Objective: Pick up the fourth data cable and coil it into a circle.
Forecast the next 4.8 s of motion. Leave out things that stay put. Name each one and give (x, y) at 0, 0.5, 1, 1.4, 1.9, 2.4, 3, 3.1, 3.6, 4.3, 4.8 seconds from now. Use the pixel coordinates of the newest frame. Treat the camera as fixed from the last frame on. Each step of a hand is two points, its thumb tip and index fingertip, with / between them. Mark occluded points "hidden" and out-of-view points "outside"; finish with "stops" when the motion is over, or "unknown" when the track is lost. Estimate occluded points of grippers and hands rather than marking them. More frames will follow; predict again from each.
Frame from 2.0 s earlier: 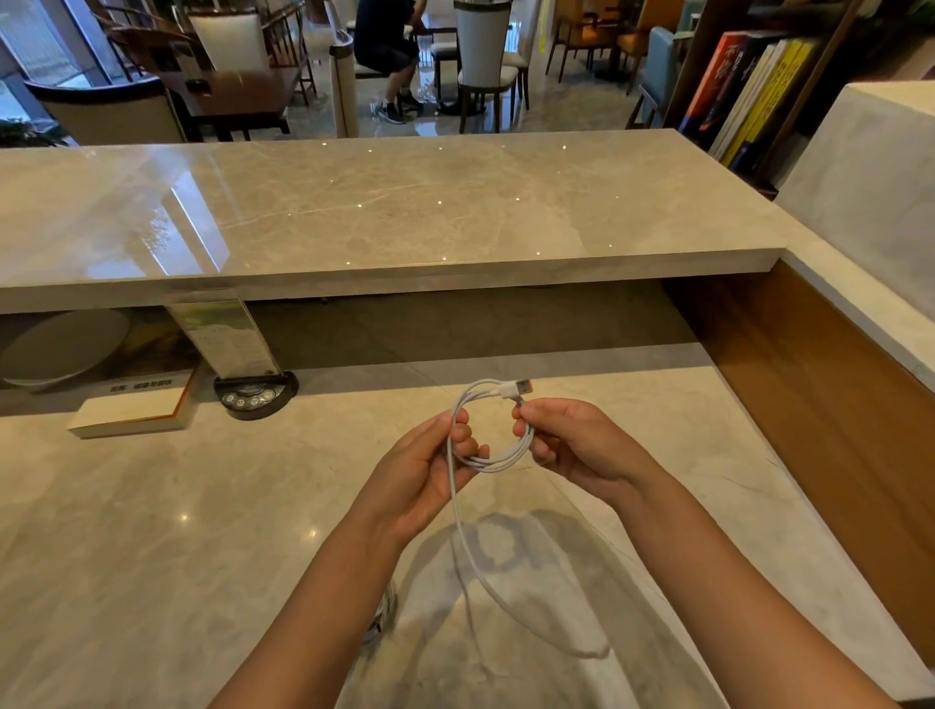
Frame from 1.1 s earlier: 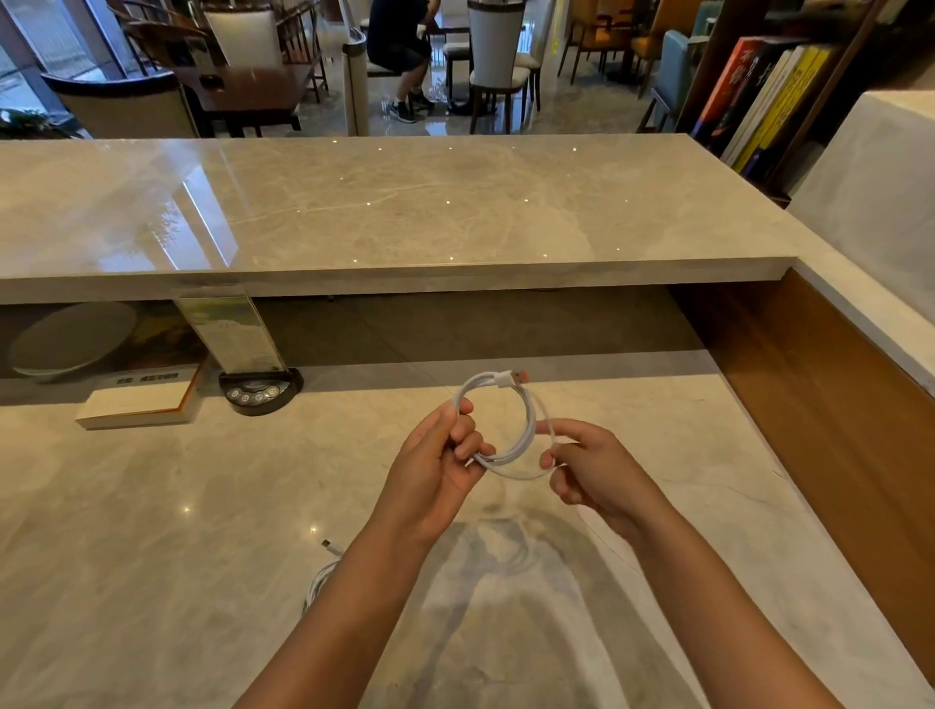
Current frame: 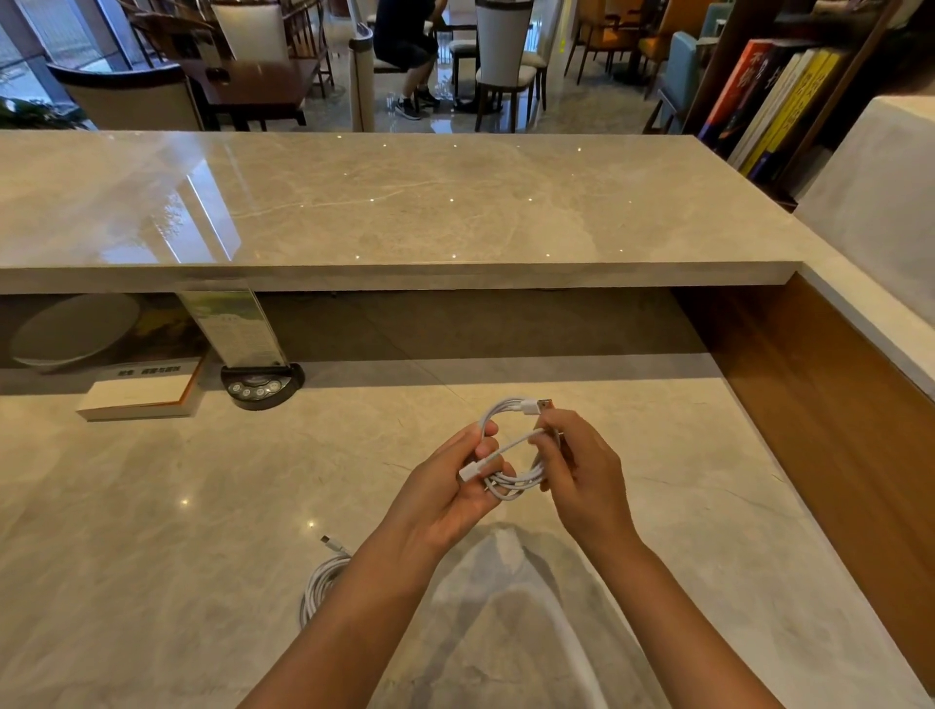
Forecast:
white data cable: (514, 447) (526, 442) (516, 452) (512, 449) (517, 471) (523, 505) (518, 462) (516, 461) (496, 469) (363, 524) (344, 590)
left hand: (483, 425)/(500, 428) (487, 418)/(508, 430) (479, 426)/(492, 445) (477, 424)/(485, 444) (480, 438)/(502, 460) (501, 455)/(517, 485) (487, 446)/(514, 447) (485, 446)/(514, 448) (474, 456)/(489, 450) (317, 531)/(322, 516) (304, 600)/(308, 596)
right hand: (533, 434)/(525, 427) (590, 413)/(573, 393) (576, 428)/(542, 427) (563, 434)/(543, 437) (546, 451)/(521, 458) (509, 468)/(496, 451) (533, 403)/(525, 398) (535, 407)/(524, 415) (514, 430)/(507, 435) (389, 506)/(386, 496) (371, 560)/(367, 559)

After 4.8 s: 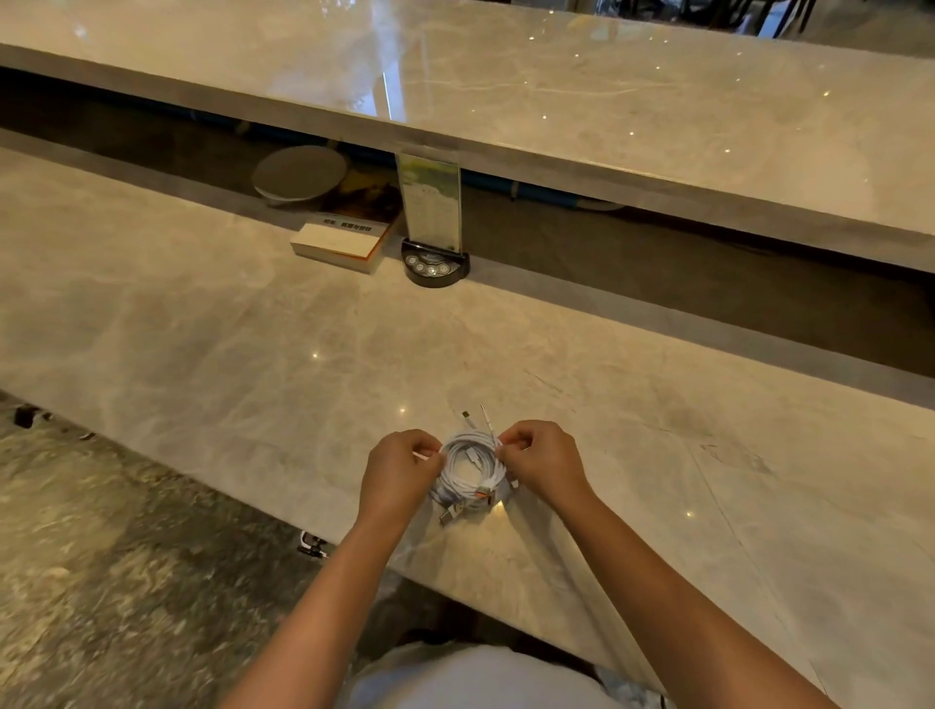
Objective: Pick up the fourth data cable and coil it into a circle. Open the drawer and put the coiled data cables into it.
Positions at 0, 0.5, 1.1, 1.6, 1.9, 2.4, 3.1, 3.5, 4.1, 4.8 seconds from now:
wood-front drawer with white interior: hidden hidden outside outside outside (705, 695) outside outside outside outside
left hand: (439, 455)/(443, 453) (439, 452)/(439, 447) (609, 474)/(612, 421) (643, 615)/(634, 549) (625, 626)/(616, 549) (616, 615)/(612, 545) (616, 618)/(612, 550) (616, 621)/(613, 551) (563, 612)/(578, 550) (560, 604)/(571, 547)
right hand: (500, 447)/(496, 445) (497, 443)/(496, 434) (642, 478)/(648, 449) outside/(770, 684) outside outside outside outside (629, 615)/(610, 558) (497, 481)/(487, 473)

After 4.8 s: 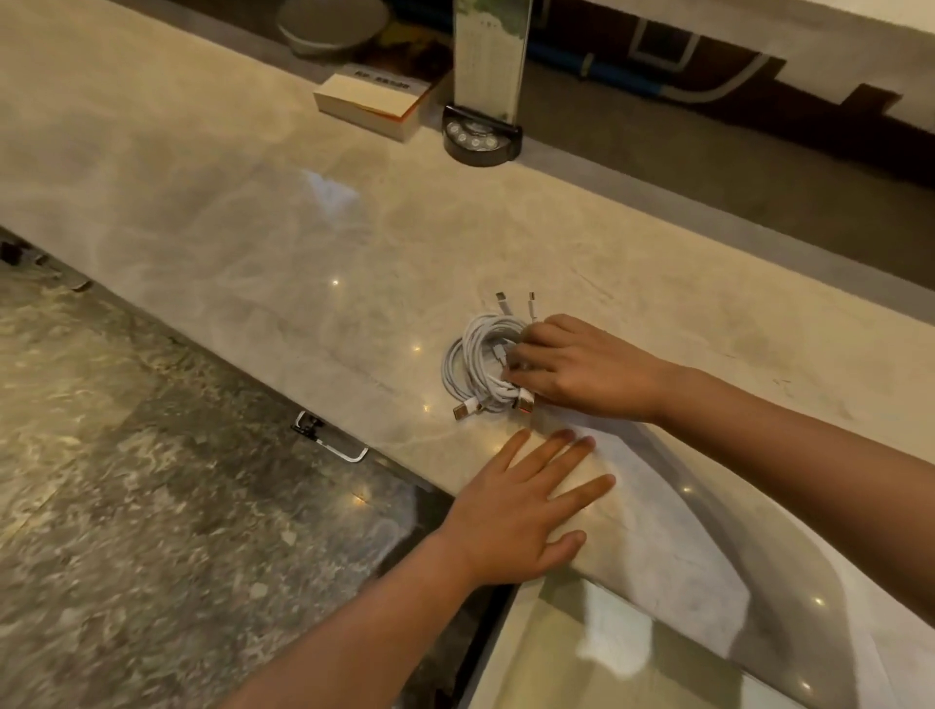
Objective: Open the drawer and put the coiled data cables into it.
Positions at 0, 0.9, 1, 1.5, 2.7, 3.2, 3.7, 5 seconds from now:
bundle of coiled white cables: (489, 363) (494, 362) (512, 355) (702, 456) (589, 644) (602, 672) (602, 672) hidden
wood-front drawer with white interior: (621, 658) (621, 658) (621, 658) (621, 658) (621, 658) (621, 658) outside (739, 678)
right hand: (526, 377)/(514, 371) (516, 395)/(527, 389) (526, 391)/(540, 379) (704, 529)/(730, 530) outside/(586, 698) outside outside (606, 658)/(654, 621)

